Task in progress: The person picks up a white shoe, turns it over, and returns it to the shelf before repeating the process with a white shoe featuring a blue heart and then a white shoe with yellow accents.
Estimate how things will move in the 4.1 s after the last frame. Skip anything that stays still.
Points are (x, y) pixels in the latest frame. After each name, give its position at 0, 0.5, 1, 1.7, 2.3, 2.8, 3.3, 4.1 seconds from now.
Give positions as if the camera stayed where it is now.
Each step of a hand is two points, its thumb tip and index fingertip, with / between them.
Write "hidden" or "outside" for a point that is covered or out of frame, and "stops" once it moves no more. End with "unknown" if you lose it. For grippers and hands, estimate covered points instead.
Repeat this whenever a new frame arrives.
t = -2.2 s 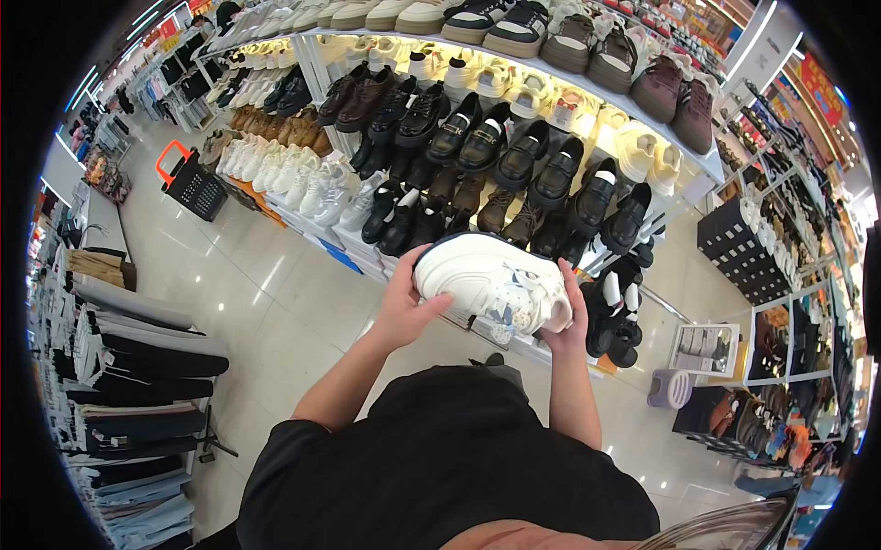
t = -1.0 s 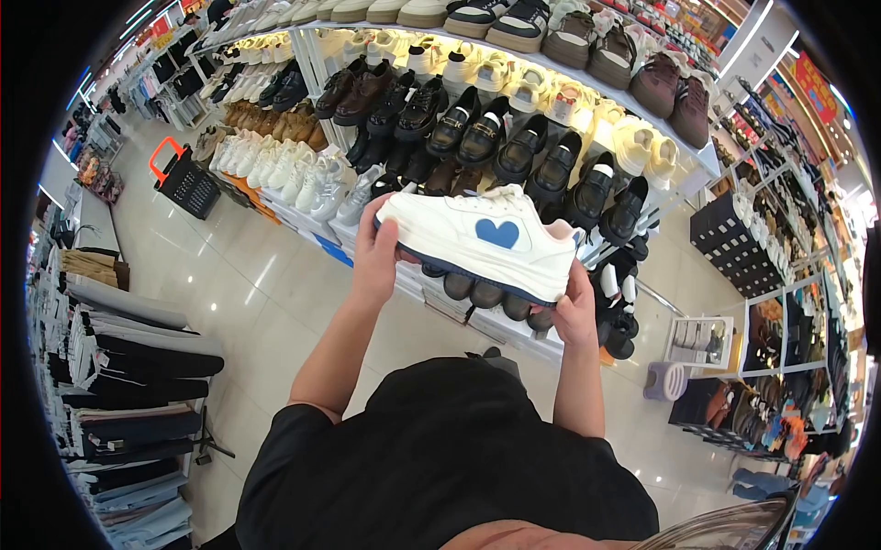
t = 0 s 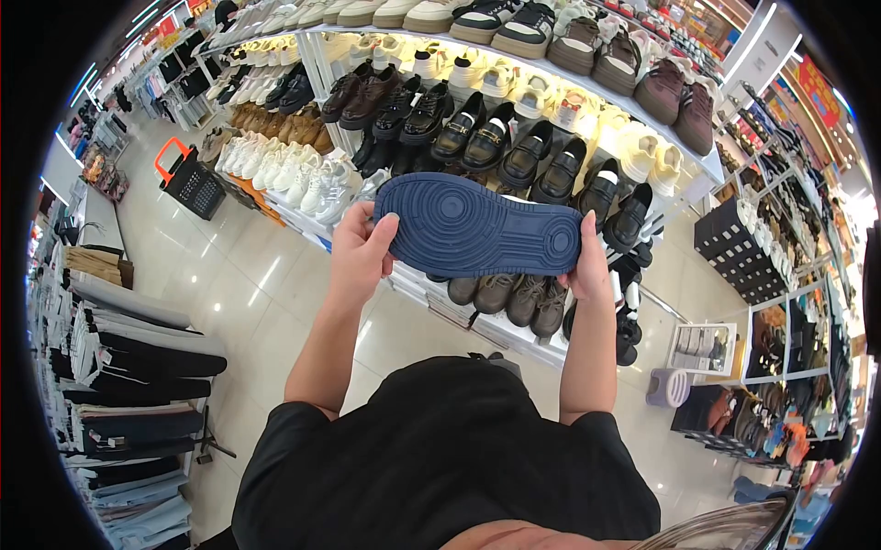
white sneaker with blue heart: (478, 228) (473, 230) (485, 225) (498, 263) (612, 141) (602, 128) stops
left hand: (390, 211)/(392, 214) (365, 200)/(384, 208) (377, 201)/(400, 205) (447, 211)/(460, 205) (439, 291)/(436, 298) (435, 307)/(432, 316) (442, 292)/(440, 301) (437, 297)/(435, 307)
right hand: (590, 212)/(548, 225) (585, 234)/(556, 208) (597, 243)/(570, 210) (537, 322)/(545, 264) (604, 150)/(625, 151) (595, 131)/(614, 128) (601, 133)/(619, 129) (643, 149)/(658, 148)

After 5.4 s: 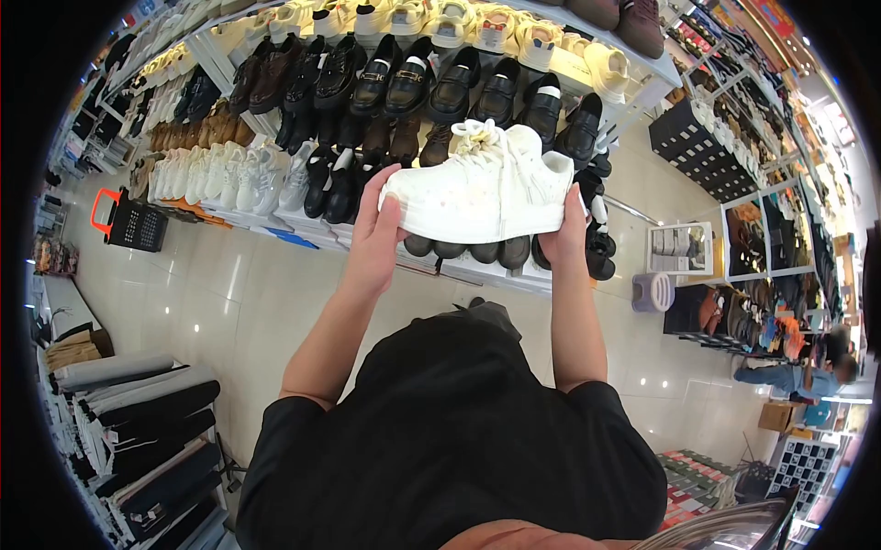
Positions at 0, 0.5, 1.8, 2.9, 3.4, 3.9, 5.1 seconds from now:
white sneaker with price tag: (479, 192) (523, 184) (552, 179) (542, 201) (542, 207) stops
left hand: (387, 193)/(399, 169) (425, 180)/(445, 161) (426, 172)/(478, 168) (473, 168)/(498, 158) (462, 185)/(461, 164) (487, 213)/(464, 166) (512, 238)/(480, 152)
right hand: (573, 187)/(550, 170) (610, 183)/(585, 170) (670, 207)/(625, 155) (616, 231)/(619, 188) (634, 210)/(618, 186) (630, 205)/(611, 189) (626, 211)/(599, 189)

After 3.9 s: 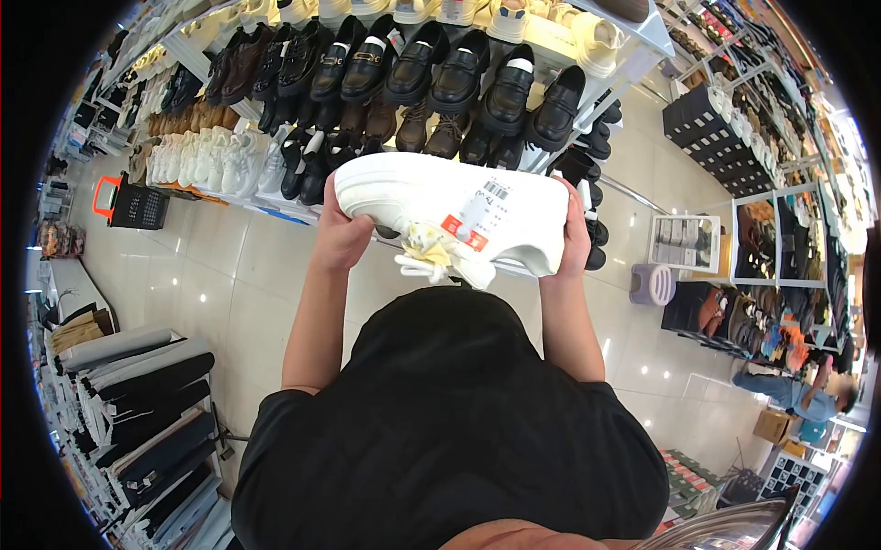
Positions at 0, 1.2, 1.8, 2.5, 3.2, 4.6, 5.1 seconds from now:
white sneaker with price tag: (452, 209) (441, 209) (457, 225) (434, 185) (410, 216) (549, 33) (550, 38)
left hand: (370, 217)/(357, 164) (359, 255)/(348, 153) (414, 248)/(392, 163) (340, 159)/(361, 156) (337, 174)/(348, 171) (345, 277)/(341, 270) (353, 248)/(352, 252)
right hand: (574, 199)/(550, 178) (564, 206)/(537, 178) (513, 192)/(472, 194) (531, 204)/(517, 170) (441, 273)/(473, 201) (545, 23)/(571, 20) (581, 36)/(588, 36)

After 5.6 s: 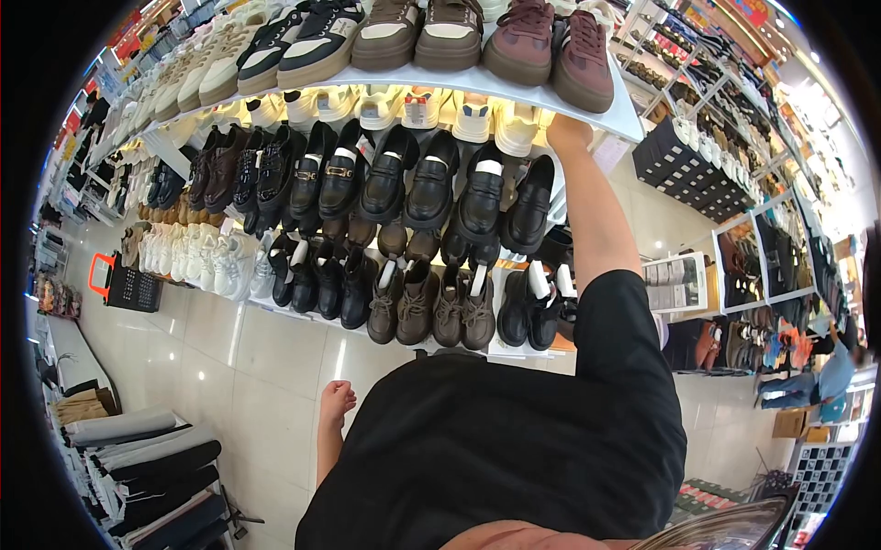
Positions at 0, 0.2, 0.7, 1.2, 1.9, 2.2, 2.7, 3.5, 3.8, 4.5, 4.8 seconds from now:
white sneaker with yellow bow: (557, 125) (560, 127) (555, 162) (434, 339) (370, 391) (387, 401) (488, 411) (521, 424) (497, 444) (476, 446) (449, 416)
left hand: (348, 382)/(348, 384) (349, 380)/(350, 382) (359, 381)/(360, 382) (333, 322)/(362, 306) (289, 353)/(323, 351) (299, 362)/(334, 360) (386, 430)/(394, 390) (457, 478)/(421, 440) (444, 498)/(414, 455) (396, 466)/(390, 418) (344, 398)/(364, 366)
right hand: (559, 124)/(564, 116) (557, 129)/(563, 121) (542, 167)/(562, 161) (505, 371)/(518, 345) (493, 391)/(465, 353) (495, 414)/(476, 360) (570, 369)/(549, 339) (557, 407)/(563, 381) (561, 404)/(555, 371) (519, 407)/(498, 391) (537, 422)/(501, 375)

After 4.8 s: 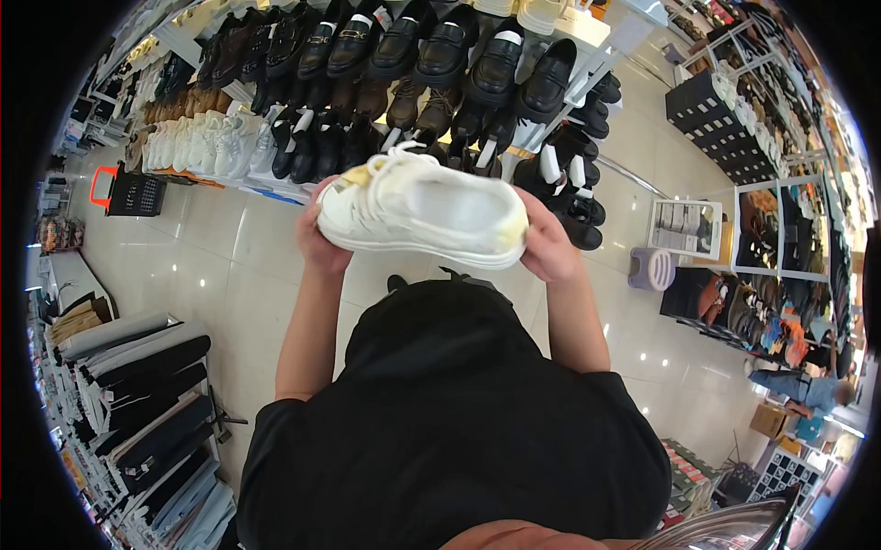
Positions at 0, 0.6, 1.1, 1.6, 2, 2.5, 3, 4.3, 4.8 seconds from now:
white sneaker with yellow bow: (421, 212) (417, 176) (424, 158) (437, 192) (443, 217) (413, 204) (398, 178) (342, 227) (370, 200)
left hand: (311, 205)/(341, 175) (316, 178)/(348, 162) (298, 172)/(336, 153) (295, 203)/(330, 151) (285, 210)/(327, 153) (276, 175)/(319, 145) (281, 172)/(320, 148) (287, 169)/(326, 165) (315, 173)/(324, 172)
right hand: (530, 236)/(492, 187) (521, 184)/(501, 157) (545, 157)/(496, 139) (564, 172)/(508, 147) (562, 173)/(518, 155) (566, 169)/(502, 146) (529, 142)/(474, 119) (390, 281)/(382, 186) (437, 209)/(445, 186)

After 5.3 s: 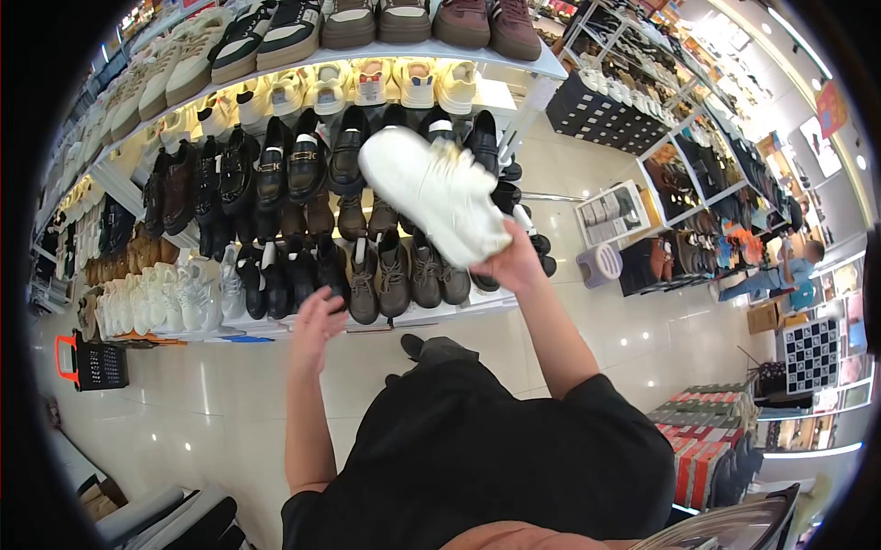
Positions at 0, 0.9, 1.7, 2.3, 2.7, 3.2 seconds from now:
white sneaker with yellow bow: (436, 195) (496, 86) (485, 93) (485, 93) hidden hidden
left hand: (320, 304)/(327, 291) (349, 404)/(349, 413) (337, 430)/(342, 433) (258, 486)/(255, 483) (234, 491)/(237, 491) (171, 476)/(173, 477)
right hand: (506, 219)/(477, 215) (498, 79)/(513, 96) (482, 98)/(492, 101) (336, 342)/(341, 339) (231, 369)/(235, 366) (121, 362)/(125, 359)

